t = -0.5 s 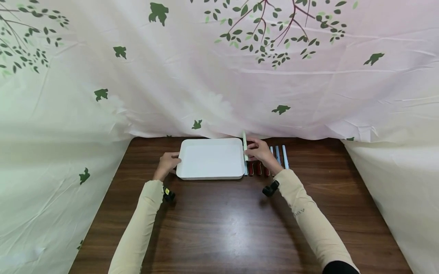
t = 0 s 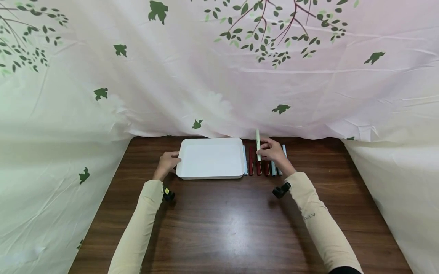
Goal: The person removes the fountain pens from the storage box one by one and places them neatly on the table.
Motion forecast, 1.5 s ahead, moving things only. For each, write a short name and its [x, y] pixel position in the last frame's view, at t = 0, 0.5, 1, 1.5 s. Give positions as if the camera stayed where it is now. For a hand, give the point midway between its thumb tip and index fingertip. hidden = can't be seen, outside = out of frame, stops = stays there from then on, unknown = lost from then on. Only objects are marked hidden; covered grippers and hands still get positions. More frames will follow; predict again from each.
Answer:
pale green fountain pen: [259, 145] [272, 145] [287, 150] [295, 155]
right hand: [262, 145] [276, 146] [292, 150] [301, 156]

